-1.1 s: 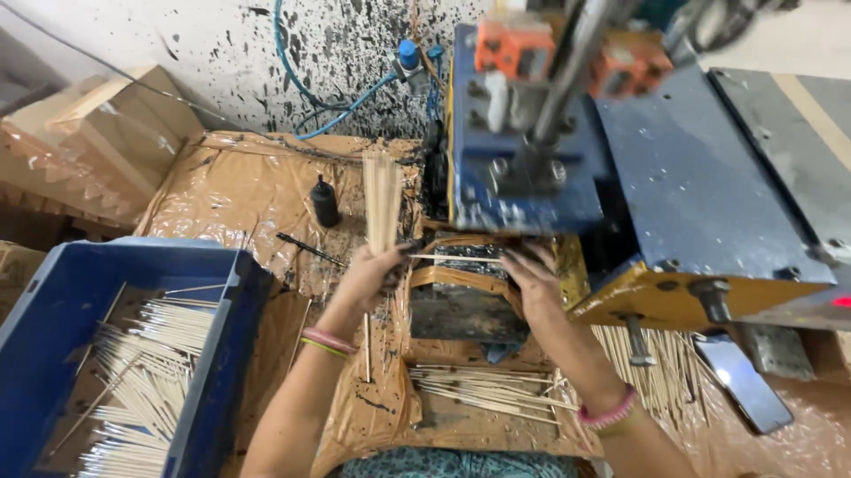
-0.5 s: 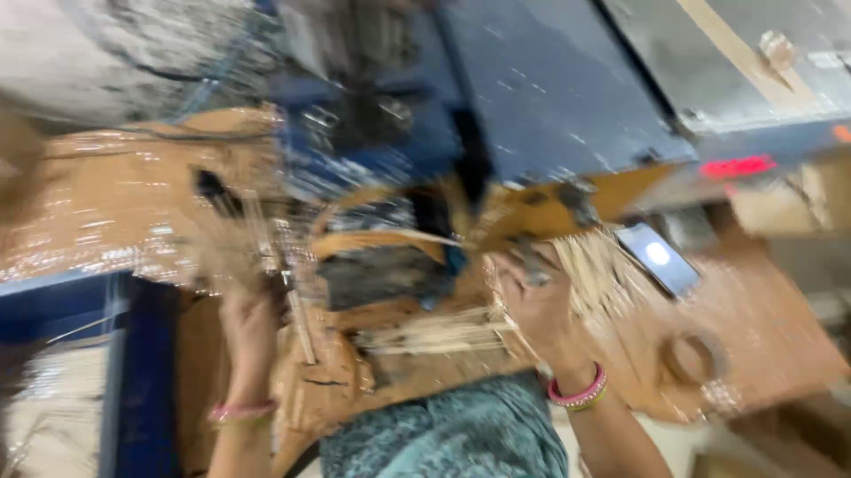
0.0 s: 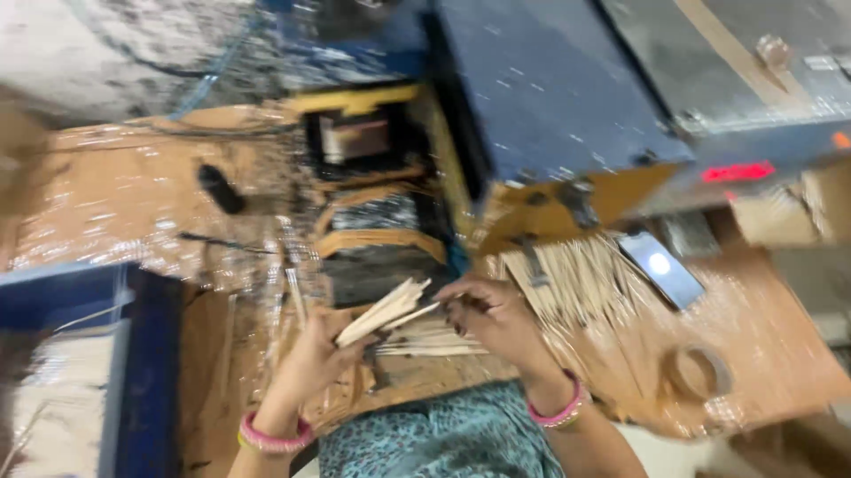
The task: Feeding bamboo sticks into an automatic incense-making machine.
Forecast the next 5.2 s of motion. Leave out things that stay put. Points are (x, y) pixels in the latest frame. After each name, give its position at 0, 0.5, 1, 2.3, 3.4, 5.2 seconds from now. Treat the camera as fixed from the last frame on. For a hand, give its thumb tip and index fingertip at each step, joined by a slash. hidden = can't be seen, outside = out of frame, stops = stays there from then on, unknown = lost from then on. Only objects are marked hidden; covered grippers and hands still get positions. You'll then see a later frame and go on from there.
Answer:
bundle of bamboo sticks: (379, 315) (279, 189) (257, 279) (278, 191) (239, 177) (261, 186)
single bamboo stick: (415, 313) (363, 224) (421, 238) hidden hidden hidden
left hand: (356, 337)/(352, 330) (308, 225)/(310, 237) (273, 318)/(271, 294) (312, 223)/(317, 236) (288, 218)/(291, 228) (303, 213)/(301, 223)
right hand: (454, 309)/(443, 294) (434, 228)/(415, 216) (499, 276)/(495, 265) (439, 228)/(426, 212) (415, 216)/(389, 204) (432, 203)/(439, 192)

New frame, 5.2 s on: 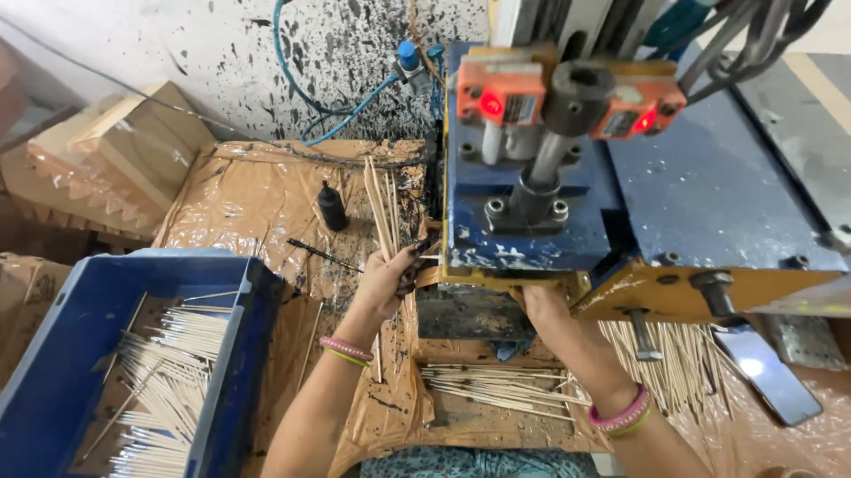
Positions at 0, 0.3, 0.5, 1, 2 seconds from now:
bundle of bamboo sticks: (384, 215) (393, 238) (317, 308) (427, 290) (405, 322)
single bamboo stick: (431, 258) (504, 284) hidden hidden hidden
single bamboo stick: hidden hidden hidden (498, 330) (469, 358)
left hand: (414, 246)/(410, 255) (405, 277)/(406, 294) (362, 334)/(365, 336) (426, 330)/(430, 336) (424, 345)/(427, 355)
right hand: (530, 259)/(539, 249) (580, 320)/(570, 302) (668, 385)/(670, 366) (541, 336)/(535, 324) (483, 370)/(471, 355)

